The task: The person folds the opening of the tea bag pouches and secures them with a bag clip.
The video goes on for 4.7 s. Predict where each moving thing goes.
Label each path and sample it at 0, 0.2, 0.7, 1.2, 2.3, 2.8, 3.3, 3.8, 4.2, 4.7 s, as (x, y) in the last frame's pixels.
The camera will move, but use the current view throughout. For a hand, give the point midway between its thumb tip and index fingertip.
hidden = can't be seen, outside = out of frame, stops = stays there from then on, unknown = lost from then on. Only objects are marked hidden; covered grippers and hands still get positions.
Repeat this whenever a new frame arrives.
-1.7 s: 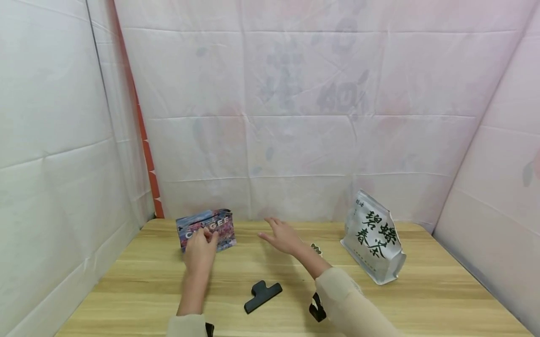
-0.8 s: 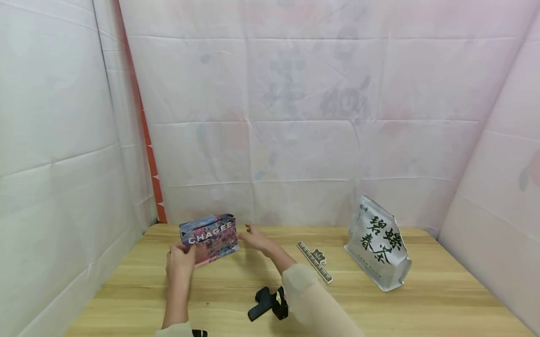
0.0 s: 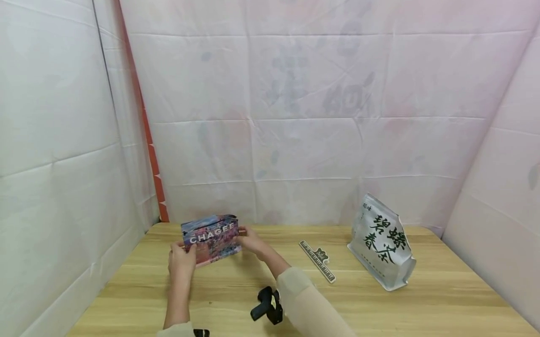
colorful CHAGEE tea pouch: (212, 241) (213, 241) (215, 243) (218, 246) (226, 247) (231, 248) (236, 247) stops
left hand: (192, 248) (191, 247) (192, 246) (193, 246) (202, 244) (207, 244) (210, 242) stops
right hand: (242, 236) (244, 238) (248, 241) (252, 240) (261, 243) (267, 245) (271, 243) (273, 245) stops

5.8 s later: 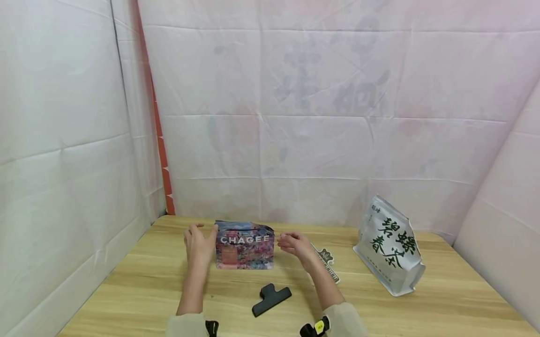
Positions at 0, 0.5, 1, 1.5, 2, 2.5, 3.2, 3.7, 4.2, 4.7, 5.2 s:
left hand: (215, 227) (245, 217) (259, 223) (260, 224) (261, 226) (261, 226) (261, 228) (261, 227) (262, 226) (264, 230) (266, 231)
right hand: (290, 238) (286, 230) (275, 228) (272, 235) (272, 235) (272, 234) (272, 230) (272, 233) stops

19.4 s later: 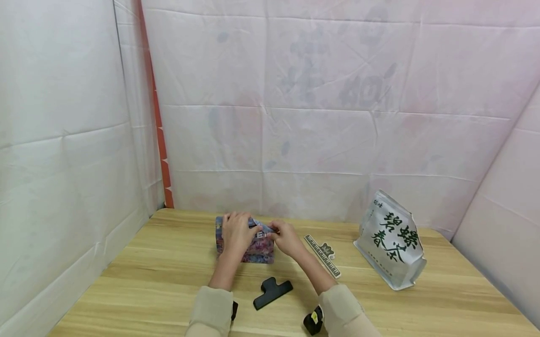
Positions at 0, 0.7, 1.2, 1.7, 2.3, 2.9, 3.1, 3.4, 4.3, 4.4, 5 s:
black bag clip: (273, 292) (273, 292) (273, 292) (272, 293) (272, 292) (273, 279) (274, 274) (275, 268) (275, 251) (274, 249) (277, 236)
right hand: (274, 235) (274, 233) (276, 250) (274, 289) (276, 288) (278, 280) (280, 275) (281, 268) (284, 252) (285, 250) (289, 235)

